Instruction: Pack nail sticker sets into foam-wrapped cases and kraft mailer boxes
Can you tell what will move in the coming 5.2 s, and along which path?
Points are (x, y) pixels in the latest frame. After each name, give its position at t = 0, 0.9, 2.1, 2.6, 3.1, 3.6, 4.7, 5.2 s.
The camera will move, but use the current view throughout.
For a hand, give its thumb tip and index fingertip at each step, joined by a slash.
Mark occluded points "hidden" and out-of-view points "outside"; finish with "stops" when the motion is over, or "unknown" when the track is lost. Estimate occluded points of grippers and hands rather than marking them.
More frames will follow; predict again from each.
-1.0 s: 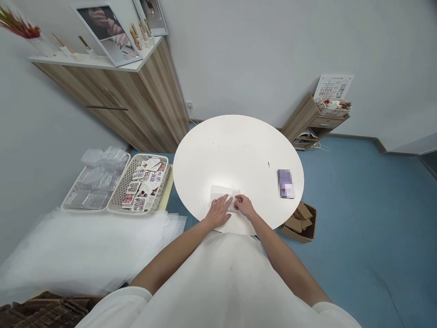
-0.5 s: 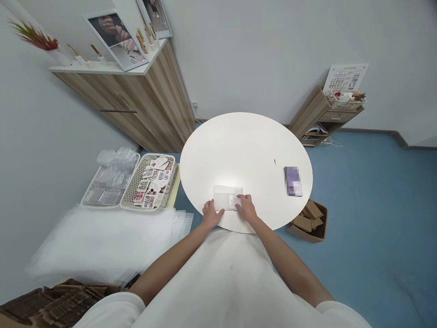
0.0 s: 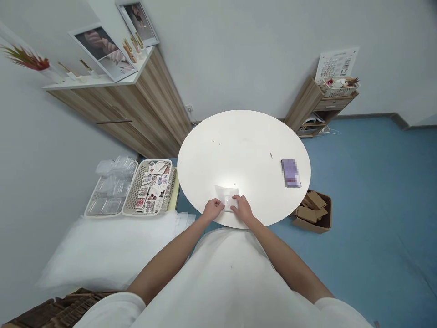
white foam-wrapped case: (228, 200) (230, 198) (236, 210) (234, 199) (236, 200) (231, 194) (197, 166) (197, 166)
left hand: (223, 206)/(221, 208) (231, 210)/(234, 209) (236, 217)/(239, 209) (232, 204)/(229, 198) (231, 203)/(223, 202) (226, 198)/(222, 199) (194, 175)/(191, 171) (203, 198)/(194, 192)
right hand: (233, 207)/(233, 199) (233, 211)/(233, 200) (242, 216)/(240, 212) (240, 198)/(237, 191) (242, 215)/(240, 202) (237, 206)/(234, 195) (200, 180)/(202, 168) (212, 198)/(213, 183)

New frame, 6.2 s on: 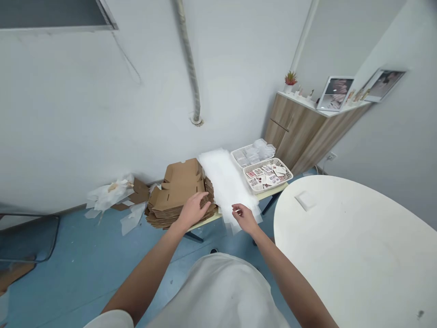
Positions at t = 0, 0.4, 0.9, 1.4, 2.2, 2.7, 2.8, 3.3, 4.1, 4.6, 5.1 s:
kraft mailer box: (179, 185) (183, 186) (183, 185) (182, 183) (196, 195) (258, 203) (280, 213) (330, 271) (334, 263) (331, 262) (325, 262)
left hand: (210, 203)/(210, 194) (184, 208)/(182, 200) (176, 207)/(178, 201) (173, 202)/(176, 207) (167, 211)/(160, 198) (219, 215)/(222, 209) (239, 221)/(242, 215) (303, 257)/(305, 250) (308, 255)/(313, 240) (305, 268)/(316, 268) (305, 269)/(330, 250)
right hand: (234, 212)/(231, 207) (199, 200)/(199, 190) (194, 192)/(195, 187) (180, 216)/(183, 210) (220, 198)/(220, 187) (291, 243)/(296, 235) (318, 266)/(322, 261) outside outside (378, 286)/(382, 290) (372, 286)/(364, 278)

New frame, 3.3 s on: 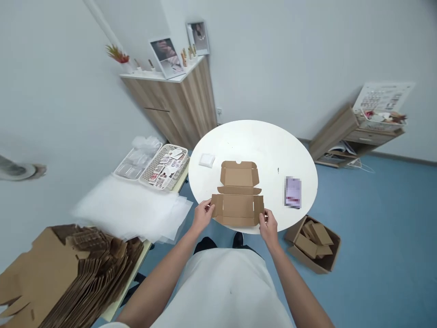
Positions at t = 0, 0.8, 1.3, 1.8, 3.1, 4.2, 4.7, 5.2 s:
kraft mailer box: (238, 194) (239, 185) (239, 184) (240, 185) (232, 194) (230, 196) (233, 197) (236, 201)
left hand: (214, 206)/(216, 199) (222, 198)/(220, 186) (227, 207)/(232, 201) (229, 207)/(234, 180) (214, 198)/(215, 195) (217, 218)/(221, 190) (220, 218)/(223, 189) (223, 225)/(227, 194)
right hand: (262, 214)/(260, 211) (261, 209)/(270, 201) (258, 178)/(263, 176) (258, 179)/(256, 178) (235, 217)/(242, 193) (235, 227)/(238, 196) (256, 210)/(262, 206) (248, 214)/(250, 214)

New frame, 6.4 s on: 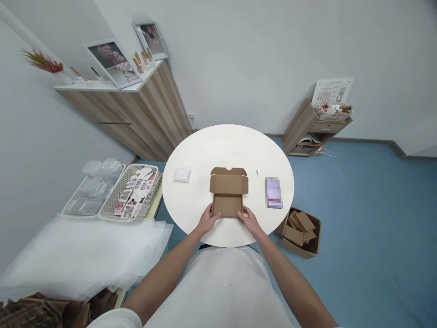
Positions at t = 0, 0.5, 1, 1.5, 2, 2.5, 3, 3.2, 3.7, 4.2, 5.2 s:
white foam-wrapped case: (182, 175) (182, 175) (182, 175) (182, 175) (182, 175) (183, 177) (193, 189) (217, 188) (235, 196) (236, 196) (226, 200)
kraft mailer box: (228, 194) (236, 185) stops
left hand: (220, 214)/(217, 204) (226, 207)/(227, 194) (227, 209)/(222, 194) (220, 211)/(214, 196) (175, 192)/(173, 186) (180, 185)/(178, 175) (188, 195)/(187, 187) (210, 196)/(209, 186) (234, 205)/(233, 201) (236, 202)/(230, 193) (208, 194)/(211, 199)
right hand: (240, 214)/(241, 207) (247, 206)/(248, 197) (246, 209)/(249, 199) (247, 210)/(254, 204) (194, 200)/(196, 195) (183, 184)/(189, 176) (199, 195)/(201, 188) (222, 196)/(224, 189) (243, 204)/(240, 198) (243, 201)/(241, 196) (242, 200)/(249, 196)

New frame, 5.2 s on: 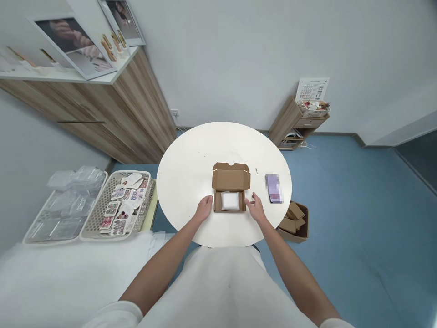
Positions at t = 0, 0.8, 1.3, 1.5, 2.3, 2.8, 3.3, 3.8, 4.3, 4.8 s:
kraft mailer box: (230, 190) (231, 193) (229, 204) (228, 205) (228, 204) (228, 207) (227, 207) (227, 209) (226, 211) (229, 211)
left hand: (212, 196)/(215, 200) (209, 180)/(216, 183) (219, 212)/(219, 204) (223, 221)/(220, 210) (219, 226)/(214, 205) (212, 213)/(211, 203) (212, 215)/(213, 204) (211, 212)/(213, 207) (212, 212)/(211, 215) (212, 210)/(213, 211)
right hand: (247, 199)/(252, 193) (255, 177)/(242, 182) (243, 213)/(241, 204) (238, 219)/(239, 209) (238, 226)/(246, 206) (246, 212)/(243, 205) (245, 215)/(243, 205) (245, 214)/(241, 207) (240, 211)/(238, 213) (244, 211)/(241, 213)

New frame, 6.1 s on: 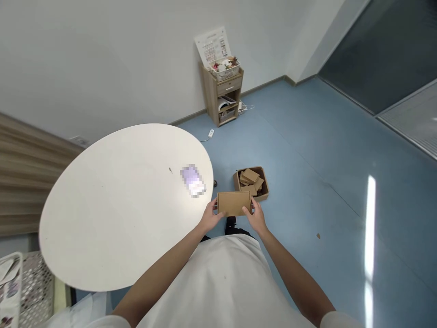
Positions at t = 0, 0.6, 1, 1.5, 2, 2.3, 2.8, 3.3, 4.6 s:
kraft mailer box: (234, 203) (255, 193) (255, 193) (255, 193) hidden hidden hidden hidden hidden
left hand: (225, 214)/(221, 199) (252, 202)/(248, 190) (216, 212)/(214, 207) (131, 264)/(133, 253) outside/(79, 319) outside outside outside outside
right hand: (245, 210)/(251, 197) (270, 203)/(279, 195) (246, 214)/(248, 204) (149, 254)/(153, 246) (89, 292)/(100, 285) (65, 315)/(80, 302) outside outside outside/(3, 315)

